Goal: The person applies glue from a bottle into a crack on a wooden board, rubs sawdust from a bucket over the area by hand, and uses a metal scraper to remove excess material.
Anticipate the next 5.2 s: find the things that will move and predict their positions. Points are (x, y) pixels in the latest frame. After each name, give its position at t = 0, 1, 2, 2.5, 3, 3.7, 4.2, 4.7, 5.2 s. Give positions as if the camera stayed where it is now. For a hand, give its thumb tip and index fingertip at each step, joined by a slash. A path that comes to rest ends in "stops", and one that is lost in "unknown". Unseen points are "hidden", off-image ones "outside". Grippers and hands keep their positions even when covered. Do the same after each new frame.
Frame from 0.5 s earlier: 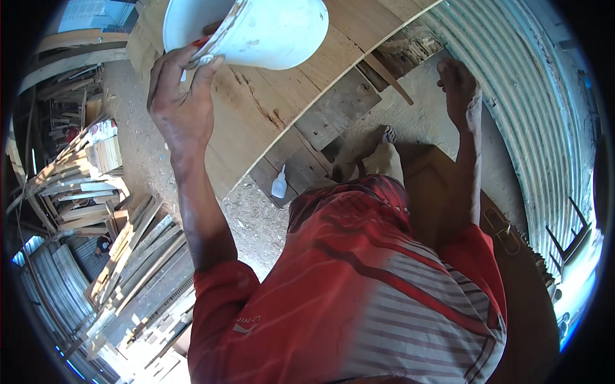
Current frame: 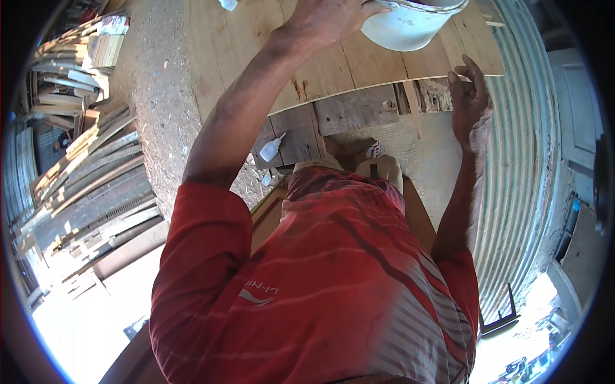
white plastic bucket with red label: (411, 19) (422, 6) (418, 14) outside outside outside stops
left hand: (381, 7)/outside (301, 98)/(296, 74) (386, 30)/outside (408, 41)/(366, 6) (417, 30)/outside (425, 104)/(406, 93) (443, 80)/(409, 77) (442, 76)/(415, 73) (440, 78)/(408, 81)
right hand: (451, 75)/(461, 59) (443, 104)/(452, 93) (385, 8)/(391, 10) (401, 28)/(398, 28) outside (419, 67)/(417, 61) (415, 72)/(408, 67) (414, 67)/(408, 63) (415, 62)/(408, 59)

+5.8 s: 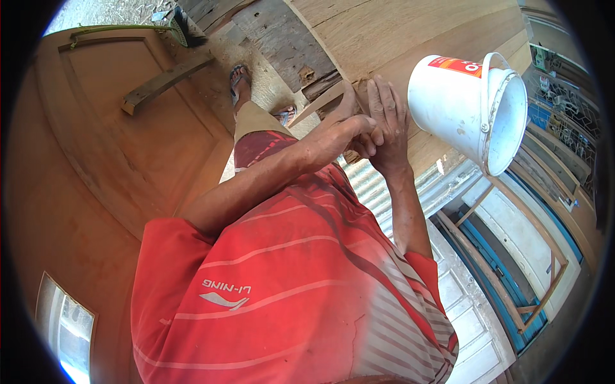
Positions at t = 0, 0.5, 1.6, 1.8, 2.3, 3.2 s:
left hand: (368, 121)/(348, 90) (372, 120)/(351, 88) (372, 119)/(348, 88) (369, 118)/(345, 89) (368, 116)/(346, 87) (364, 103)/(376, 136)
right hand: (356, 119)/(368, 83) (354, 118)/(367, 80) (355, 124)/(374, 85) (351, 118)/(372, 76) (350, 112)/(373, 68) (349, 119)/(359, 75)

